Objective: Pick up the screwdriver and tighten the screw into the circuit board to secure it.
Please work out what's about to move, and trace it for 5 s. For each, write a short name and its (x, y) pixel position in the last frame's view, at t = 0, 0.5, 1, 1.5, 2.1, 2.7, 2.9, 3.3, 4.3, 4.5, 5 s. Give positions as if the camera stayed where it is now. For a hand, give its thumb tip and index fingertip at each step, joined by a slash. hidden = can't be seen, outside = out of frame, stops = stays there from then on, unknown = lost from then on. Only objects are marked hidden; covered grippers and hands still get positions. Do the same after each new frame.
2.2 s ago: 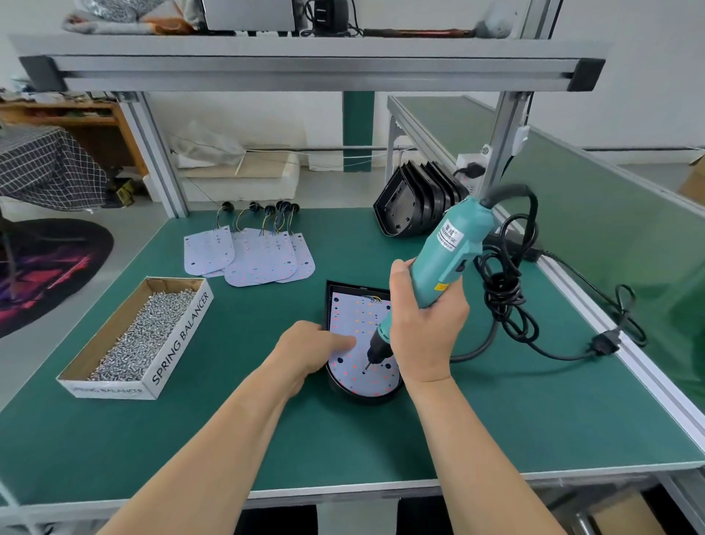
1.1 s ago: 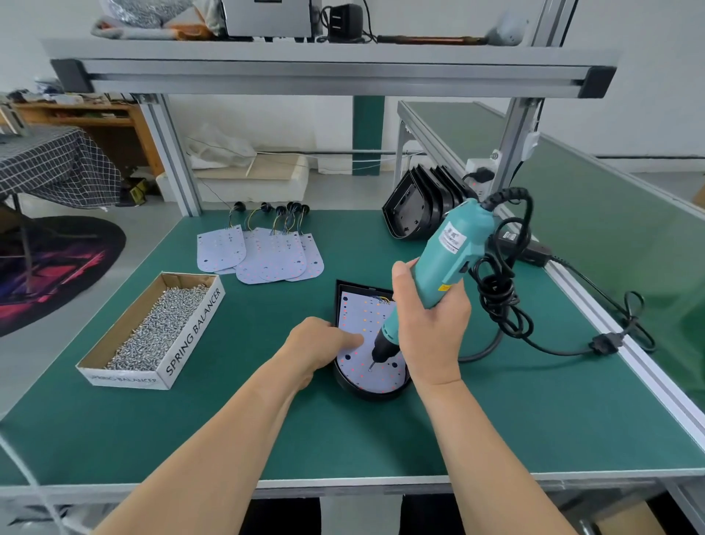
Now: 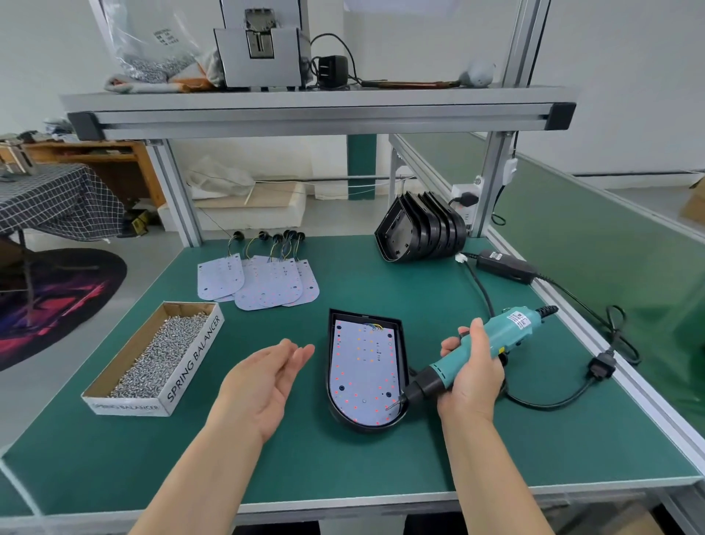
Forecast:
teal electric screwdriver: (478, 351) (476, 351) (477, 353) (472, 338) (479, 332) (482, 338) (480, 338) (479, 340) (393, 245) (383, 249) (381, 246)
left hand: (290, 344)/(295, 348) (303, 367)/(311, 355) (332, 374)/(339, 371) (359, 392)/(358, 378) (363, 398)/(361, 387) (367, 394)/(365, 390) (367, 395)/(369, 392) (366, 393)/(370, 385) (353, 351)/(349, 351) (350, 350)/(348, 350) (351, 350)/(347, 365)
right hand: (472, 319)/(464, 331) (473, 320)/(468, 332) (470, 320)/(466, 331) (475, 298)/(468, 313) (479, 295)/(470, 309) (482, 298)/(474, 313) (479, 300)/(470, 313) (478, 303)/(470, 316) (369, 232)/(375, 243) (362, 236)/(369, 247) (359, 236)/(366, 249)

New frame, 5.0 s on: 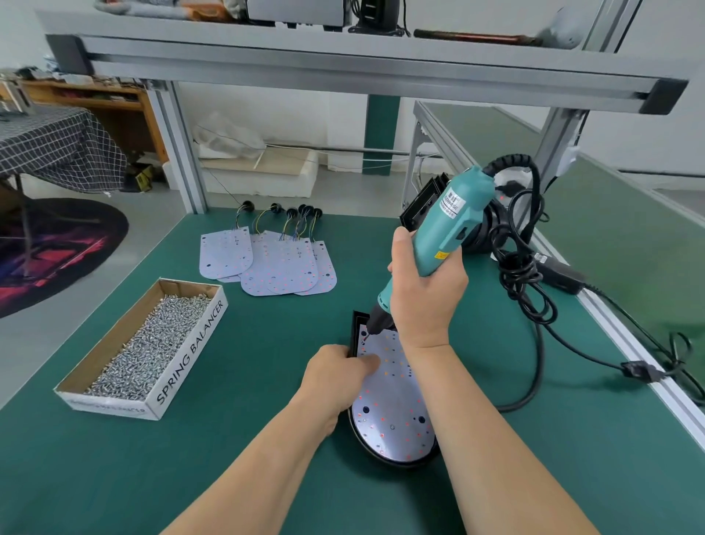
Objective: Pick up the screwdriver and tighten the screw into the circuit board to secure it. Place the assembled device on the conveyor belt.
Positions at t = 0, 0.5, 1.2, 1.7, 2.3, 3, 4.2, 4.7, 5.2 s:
teal electric screwdriver: (434, 246) (420, 243) (563, 255) (627, 331) (595, 350) stops
black casing with fitted circuit board: (391, 390) (392, 391) (394, 390) (387, 378) (387, 374) (391, 375) (418, 377) outside hidden
left hand: (374, 360)/(365, 372) (374, 362)/(372, 372) (375, 365)/(367, 374) (367, 357)/(360, 371) (360, 356)/(358, 366) (365, 354)/(361, 362) (335, 342)/(357, 364) (338, 349)/(353, 362) unknown
right hand: (403, 229)/(409, 245) (388, 232)/(401, 252) (534, 223)/(535, 242) (613, 289)/(612, 308) (587, 327)/(613, 338) (529, 339)/(526, 339) (442, 385)/(436, 370) outside unknown

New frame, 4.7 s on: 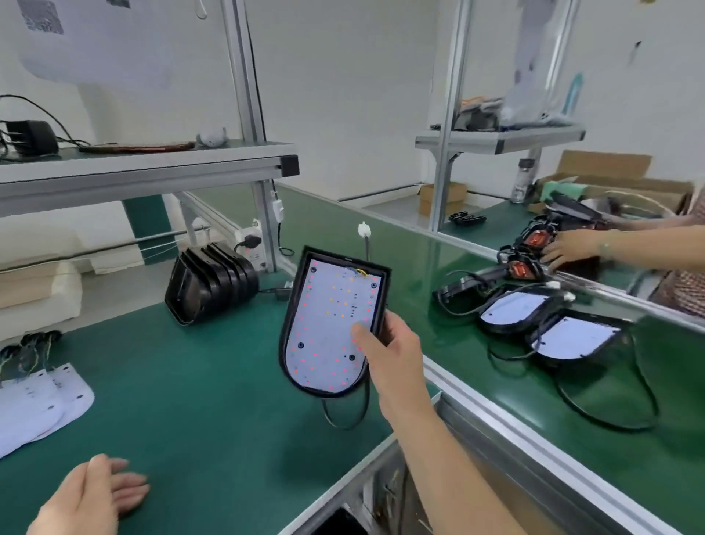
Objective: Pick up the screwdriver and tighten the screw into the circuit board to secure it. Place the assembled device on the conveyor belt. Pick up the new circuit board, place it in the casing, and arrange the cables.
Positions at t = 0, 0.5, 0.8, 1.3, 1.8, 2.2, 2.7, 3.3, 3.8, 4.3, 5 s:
black casing with fitted circuit board: (333, 322) hidden hidden hidden (605, 334) hidden hidden hidden hidden hidden hidden
black plastic casing: (187, 290) (187, 290) (187, 290) (187, 290) (187, 290) (187, 290) (187, 290) (187, 290) (191, 285) (165, 301) (158, 406)

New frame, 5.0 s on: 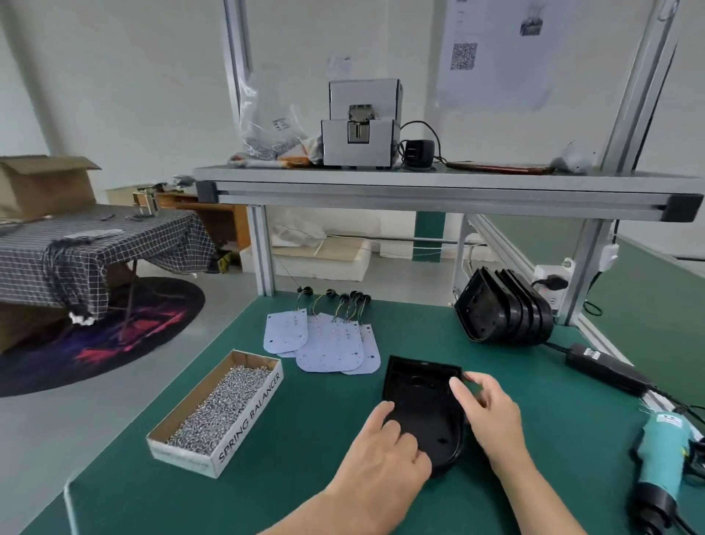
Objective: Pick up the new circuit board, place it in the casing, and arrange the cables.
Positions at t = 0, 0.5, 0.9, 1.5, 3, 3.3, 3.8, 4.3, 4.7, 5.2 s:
black plastic casing: (424, 410) (425, 429) (422, 427) (421, 414) (422, 479) (429, 513) outside stops
white LED circuit board with cable: (285, 331) (285, 331) (285, 331) (292, 329) (319, 308) (406, 318) (605, 276) (291, 258) (348, 446) (394, 498)
left hand: (378, 474)/(384, 485) (431, 473)/(401, 454) (309, 321)/(273, 311) (319, 322)/(273, 309) (304, 289)/(310, 258) (375, 284)/(396, 224) (508, 239)/(556, 86) (266, 238)/(297, 236) (347, 428)/(370, 436) (382, 462)/(404, 464)
right hand: (452, 381)/(459, 376) (457, 405)/(449, 384) (451, 409)/(447, 388) (450, 411)/(445, 391) (461, 442)/(457, 424) (461, 460)/(465, 437) (365, 420)/(360, 403) (439, 361)/(431, 375) (489, 347)/(493, 382) (445, 355)/(464, 391)

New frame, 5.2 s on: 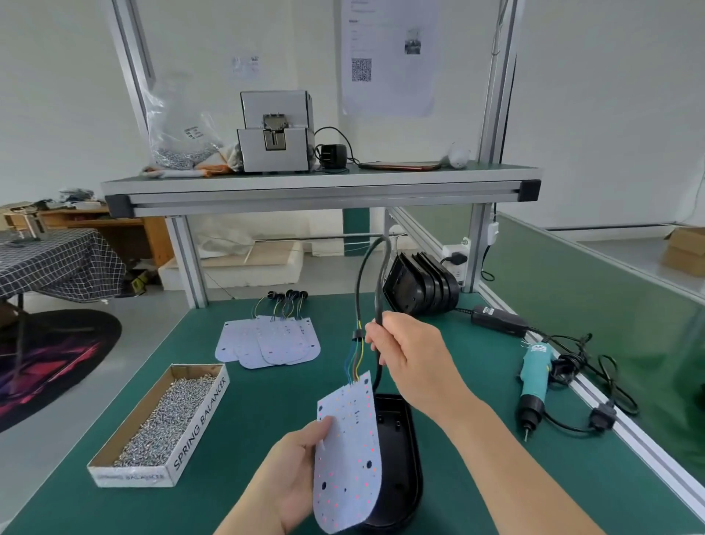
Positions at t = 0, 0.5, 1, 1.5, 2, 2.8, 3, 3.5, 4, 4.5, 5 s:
black plastic casing: (388, 462) (390, 441) (341, 406) (340, 419) (306, 412) (336, 415) (339, 418) (343, 414) (356, 406) (349, 405) (352, 411)
white LED circuit board with cable: (347, 453) (340, 451) (297, 415) (294, 428) (284, 406) (300, 411) (305, 415) (305, 425) (326, 432) (335, 430) (339, 431)
left hand: (333, 425)/(352, 425) (328, 408)/(347, 407) (278, 382)/(309, 376) (278, 386)/(310, 380) (260, 383)/(284, 367) (273, 382)/(296, 369) (278, 383)/(300, 369) (283, 382)/(305, 369) (312, 387)/(330, 378) (327, 394)/(344, 391) (333, 401)/(346, 404)
right hand: (371, 323)/(389, 348) (357, 305)/(384, 330) (400, 315)/(377, 316) (407, 386)/(385, 387) (458, 393)/(448, 397) (347, 325)/(339, 310) (344, 349)/(350, 332) (344, 344)/(348, 338) (358, 349)/(361, 323) (369, 354)/(384, 348) (363, 360)/(356, 351)

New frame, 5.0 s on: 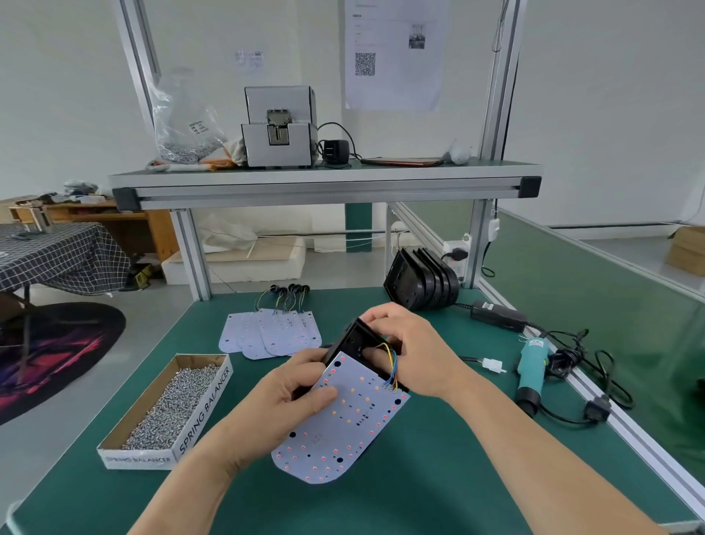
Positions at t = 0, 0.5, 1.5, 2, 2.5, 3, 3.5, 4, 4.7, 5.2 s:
black plastic casing: (351, 394) (355, 395) (346, 397) (348, 418) (340, 415) (344, 421) (347, 431) (339, 413) (348, 410) (346, 412)
white LED circuit board with cable: (339, 417) (337, 415) (326, 412) (338, 392) (337, 416) (343, 422) (345, 431) (337, 415) (349, 408) (348, 420)
left hand: (334, 389)/(346, 392) (334, 383)/(339, 391) (323, 371)/(324, 376) (314, 366)/(335, 366) (333, 394)/(287, 334) (341, 392)/(333, 360) (341, 389)/(340, 366) (327, 363)/(327, 348) (341, 365)/(337, 344) (332, 390)/(334, 373)
right hand: (363, 350)/(356, 341) (361, 355)/(354, 339) (408, 312)/(396, 321) (374, 353)/(380, 368) (364, 369)/(369, 379) (367, 407)/(347, 375) (368, 390)/(377, 390) (399, 349)/(375, 355) (370, 363)/(372, 363) (370, 394)/(338, 371)

